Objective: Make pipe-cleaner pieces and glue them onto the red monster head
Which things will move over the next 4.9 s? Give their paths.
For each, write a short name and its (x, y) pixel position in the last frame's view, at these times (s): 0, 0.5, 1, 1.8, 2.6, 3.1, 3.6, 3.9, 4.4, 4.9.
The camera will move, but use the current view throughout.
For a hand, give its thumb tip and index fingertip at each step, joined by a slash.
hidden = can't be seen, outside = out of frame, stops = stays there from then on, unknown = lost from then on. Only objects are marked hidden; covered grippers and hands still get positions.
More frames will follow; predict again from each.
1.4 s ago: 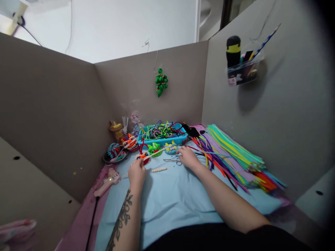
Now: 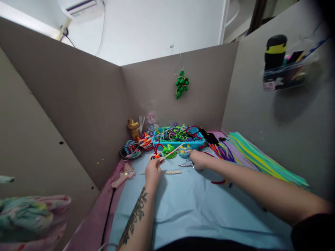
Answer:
small metal scissors: (188, 165) (189, 165) (185, 169) (182, 175) (186, 179) (189, 182) (193, 182) (193, 181) (196, 164) (197, 165)
straight cream pipe cleaner: (169, 154) (167, 150) (173, 159) (157, 167) (170, 169) (180, 170) (182, 166) (178, 158) (168, 154) (176, 160)
left hand: (158, 163)/(162, 160) (158, 163)/(163, 157) (162, 167)/(170, 160) (170, 165)/(174, 165) (175, 166)/(177, 169) (182, 173)/(185, 178) (183, 169)/(187, 174) (180, 163)/(184, 166) (172, 156)/(172, 163) (170, 157)/(172, 161)
right hand: (189, 163)/(188, 161) (190, 172)/(193, 172) (184, 178)/(190, 180) (179, 183)/(186, 185) (186, 189)/(189, 192) (205, 194)/(190, 197) (205, 189)/(197, 199) (201, 197)/(186, 195) (195, 165)/(195, 166) (186, 162)/(183, 165)

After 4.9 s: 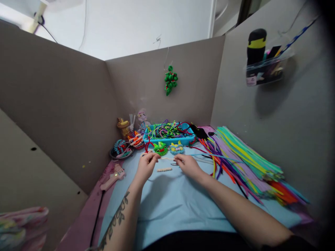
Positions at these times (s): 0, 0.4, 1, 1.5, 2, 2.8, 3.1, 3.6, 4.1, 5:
straight cream pipe cleaner: (165, 158) (171, 158) (173, 163) (165, 152) (157, 143) (166, 160) (169, 165) (172, 161) (172, 162) (172, 164)
left hand: (159, 156)/(162, 160) (169, 159)/(171, 161) (174, 162)/(173, 166) (173, 165)/(173, 170) (174, 153)/(178, 153) (169, 168)/(170, 168) (169, 165)/(168, 166) (173, 163)/(174, 164) (173, 162)/(175, 162) (169, 163)/(172, 164)
right hand: (176, 160)/(172, 163) (179, 160)/(176, 156) (175, 162)/(176, 165) (189, 152)/(189, 156) (194, 150)/(194, 152) (182, 158)/(181, 160) (174, 164)/(174, 164) (175, 162)/(171, 162) (175, 163)/(172, 164) (173, 165)/(173, 163)

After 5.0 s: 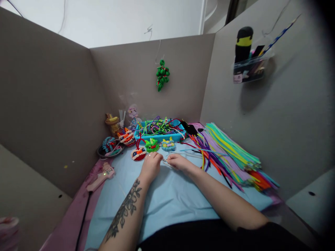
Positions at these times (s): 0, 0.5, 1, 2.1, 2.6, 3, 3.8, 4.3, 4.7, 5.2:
coiled cream pipe cleaner: hidden (163, 165) hidden hidden hidden hidden (155, 172) (154, 174) (152, 175) hidden

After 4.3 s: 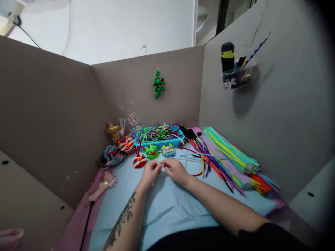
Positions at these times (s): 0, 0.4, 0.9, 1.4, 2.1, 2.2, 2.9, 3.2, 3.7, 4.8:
straight cream pipe cleaner: (161, 164) hidden hidden hidden hidden hidden (173, 174) (163, 166) hidden hidden
left hand: (162, 165)/(162, 167) (162, 170)/(163, 171) (164, 169)/(163, 172) (163, 168)/(163, 170) (162, 169)/(165, 171) (162, 167)/(163, 170) (163, 172)/(165, 174) (161, 168)/(162, 171) (163, 169)/(165, 172) (162, 170)/(164, 173)
right hand: (166, 166)/(159, 164) (166, 168)/(158, 167) (165, 167)/(163, 169) (166, 167)/(164, 168) (165, 170)/(164, 166) (165, 169)/(163, 165) (163, 170)/(162, 165) (165, 169)/(162, 163) (165, 168)/(166, 171) (164, 168)/(165, 170)

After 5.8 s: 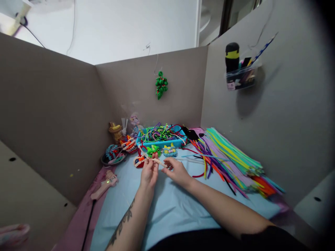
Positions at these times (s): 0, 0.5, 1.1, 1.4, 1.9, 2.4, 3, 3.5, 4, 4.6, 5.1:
straight cream pipe cleaner: (147, 155) (136, 160) (138, 156) (138, 159) (141, 156) (138, 158) (137, 157) (143, 164) (142, 164) (140, 164) (141, 161)
coiled cream pipe cleaner: (157, 161) (151, 160) (148, 160) (147, 162) (149, 161) (150, 161) stops
left hand: (153, 158)/(150, 159) (153, 158)/(152, 157) (149, 159)/(147, 157) (152, 161)/(147, 158) (155, 162)/(151, 158) (159, 162)/(153, 157) (162, 164)/(157, 158) (160, 161)/(158, 157) unknown
right hand: (164, 168)/(163, 163) (173, 155)/(171, 155) (179, 157)/(175, 155) (171, 169)/(164, 166) (172, 167)/(165, 164) (172, 167)/(165, 163) (174, 168)/(166, 164) (172, 166)/(167, 164) stops

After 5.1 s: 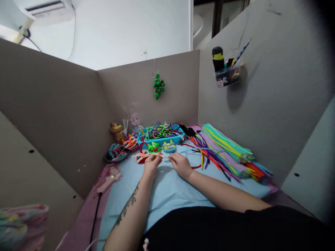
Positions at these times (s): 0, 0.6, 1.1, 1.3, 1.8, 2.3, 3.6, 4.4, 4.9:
straight cream pipe cleaner: (142, 155) (144, 150) (145, 157) (145, 157) (145, 154) (145, 151) (149, 152) (148, 155) (148, 152)

